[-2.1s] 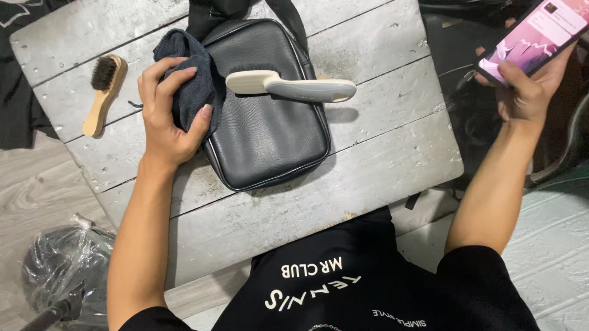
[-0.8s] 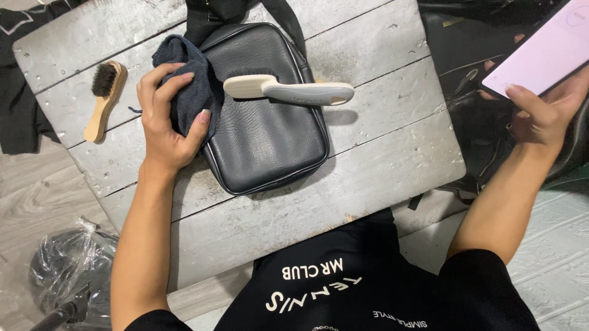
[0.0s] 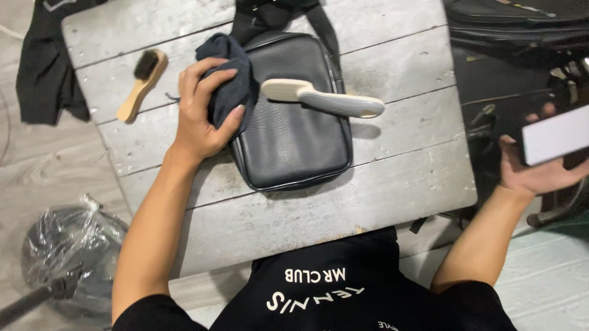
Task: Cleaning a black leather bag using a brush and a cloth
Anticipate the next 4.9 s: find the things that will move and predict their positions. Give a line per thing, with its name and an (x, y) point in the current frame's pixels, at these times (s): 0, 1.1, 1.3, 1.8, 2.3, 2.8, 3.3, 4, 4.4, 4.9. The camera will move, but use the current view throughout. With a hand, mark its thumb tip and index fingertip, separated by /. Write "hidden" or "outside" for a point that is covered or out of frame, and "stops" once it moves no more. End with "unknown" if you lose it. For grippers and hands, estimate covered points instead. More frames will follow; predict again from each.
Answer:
white brush with grey handle: (322, 98) (322, 98) (322, 98) (314, 88) (294, 112) (313, 103) (303, 153) (309, 114) (321, 114) (320, 108)
dark blue cloth: (228, 78) (221, 80) (219, 81) (214, 78) (206, 78) (208, 80) (214, 86) (210, 82) stops
left hand: (241, 106)/(231, 73) (238, 105)/(230, 73) (236, 106)/(228, 74) (224, 91)/(219, 68) (214, 85)/(210, 67) (218, 85)/(212, 68) (242, 105)/(216, 69) (237, 102)/(216, 70) stops
right hand: outside/(567, 111) (484, 178)/(499, 177) (518, 160)/(536, 147) (313, 107)/(305, 77) (283, 124)/(266, 100) (301, 114)/(287, 93) (297, 168)/(273, 143) (301, 125)/(286, 103) (305, 127)/(294, 101) (303, 123)/(291, 100)

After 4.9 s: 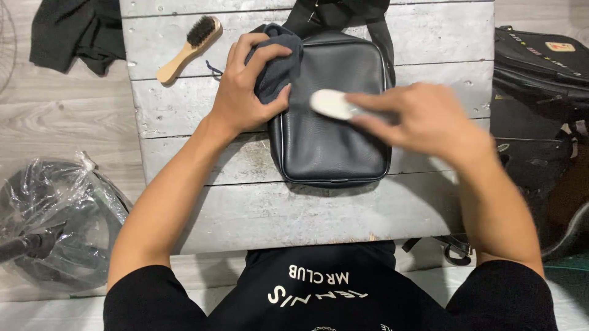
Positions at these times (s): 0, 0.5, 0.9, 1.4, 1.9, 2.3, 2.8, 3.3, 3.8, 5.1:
white brush with grey handle: (366, 112) (393, 163) (341, 158) (395, 135) (383, 88) (351, 76) (349, 104) (381, 116) (356, 151) (384, 95)
dark blue cloth: (275, 63) (274, 61) (275, 63) (274, 64) (274, 64) (273, 64) (274, 64) (275, 62) (274, 61) (263, 77)
left hand: (289, 86)/(285, 52) (288, 86)/(286, 51) (290, 87)/(286, 53) (288, 89)/(286, 53) (287, 88)/(285, 52) (287, 87)/(285, 53) (288, 89)/(286, 53) (288, 86)/(286, 53) (285, 78)/(284, 52) (277, 81)/(264, 59)
right hand: (354, 122)/(342, 98) (390, 176)/(370, 153) (331, 167)/(314, 144) (384, 142)/(375, 120) (373, 95)/(369, 68) (340, 82)/(337, 58) (339, 112)/(328, 83) (374, 122)/(369, 94) (350, 161)/(342, 130) (376, 102)/(377, 72)

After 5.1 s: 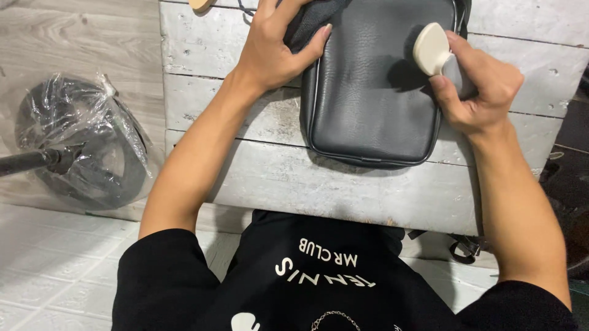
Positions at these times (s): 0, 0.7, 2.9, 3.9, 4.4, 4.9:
white brush with grey handle: (449, 69) (448, 48) (435, 110) (424, 137) (444, 97) (407, 137)
dark blue cloth: (311, 20) outside hidden hidden (313, 15) (315, 14)
left hand: (325, 28)/outside (321, 16)/outside unknown
right hand: (437, 76)/(448, 38) (446, 51)/(444, 14) (427, 117)/(421, 88) (416, 146)/(407, 116) (423, 105)/(429, 68) (402, 138)/(393, 106)

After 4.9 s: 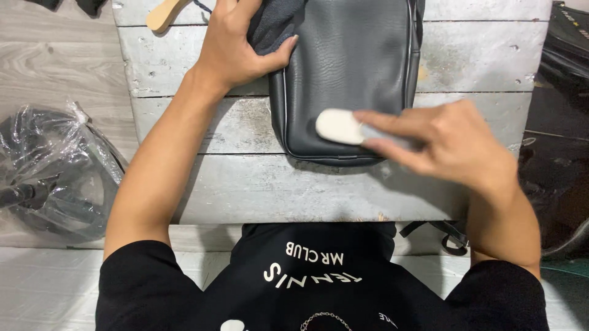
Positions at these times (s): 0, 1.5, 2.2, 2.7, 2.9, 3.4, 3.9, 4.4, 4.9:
white brush with grey handle: (380, 136) (344, 38) (349, 16) (363, 115) (364, 29) (384, 96) (402, 143) (375, 139) (386, 48)
dark blue cloth: (276, 24) (269, 18) (270, 16) (276, 14) stops
left hand: (293, 39)/outside (281, 28)/outside (281, 27)/outside (285, 29)/outside (286, 31)/outside stops
right hand: (375, 138)/(364, 107) (337, 44)/(332, 11) (339, 28)/outside (351, 120)/(341, 87) (353, 39)/(352, 5) (373, 105)/(366, 74) (399, 151)/(385, 118) (372, 153)/(357, 119) (376, 61)/(378, 23)

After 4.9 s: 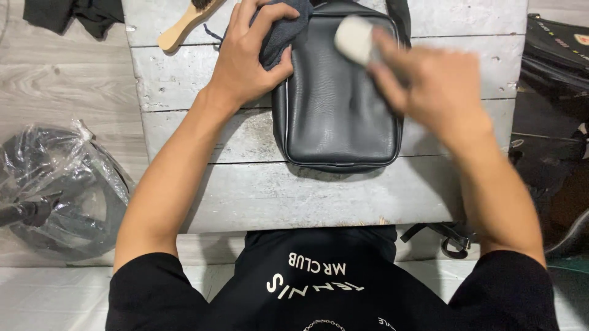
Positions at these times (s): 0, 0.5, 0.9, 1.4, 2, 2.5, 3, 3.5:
white brush with grey handle: (382, 61) (349, 64) (399, 122) (363, 138) (364, 85) (390, 110) (397, 89) (371, 141)
dark blue cloth: (283, 30) (284, 32) (285, 32) (285, 34) (284, 36) (280, 45) (283, 41) (283, 40)
left hand: (288, 50)/(294, 14) (289, 52)/(294, 16) (290, 49)/(295, 16) (289, 48)/(294, 16) (289, 49)/(291, 16) (290, 46)/(278, 37) (291, 48)/(281, 22) (291, 47)/(284, 14)
right hand: (374, 73)/(374, 39) (342, 75)/(338, 41) (384, 136)/(377, 108) (360, 149)/(347, 119) (358, 93)/(354, 60) (385, 114)/(378, 87) (384, 107)/(380, 73) (373, 146)/(357, 116)

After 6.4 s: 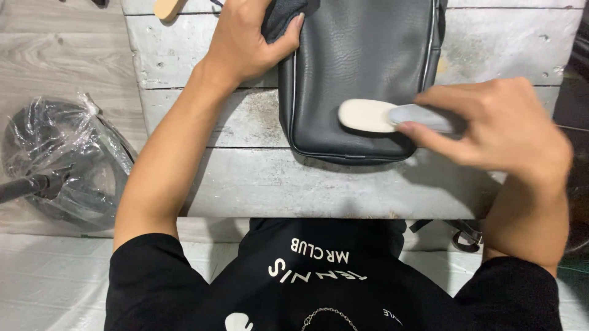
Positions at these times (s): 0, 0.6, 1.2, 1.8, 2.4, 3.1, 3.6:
white brush with grey handle: (407, 118) (389, 130) (378, 129) (421, 76) (400, 115) (424, 18) (422, 20)
dark blue cloth: (286, 17) (289, 15) (288, 14) (289, 8) (288, 1) (341, 3) (345, 115)
left hand: (299, 18)/(286, 4) (299, 20)/(286, 3) (299, 17)/outside (299, 20)/outside (298, 13)/outside (356, 9)/outside (348, 140)/(380, 120)
right hand: (404, 125)/(418, 112) (383, 135)/(404, 130) (380, 138)/(390, 117) (411, 76)/(435, 68) (396, 128)/(397, 100) (419, 44)/(441, 41) (426, 47)/(444, 39)

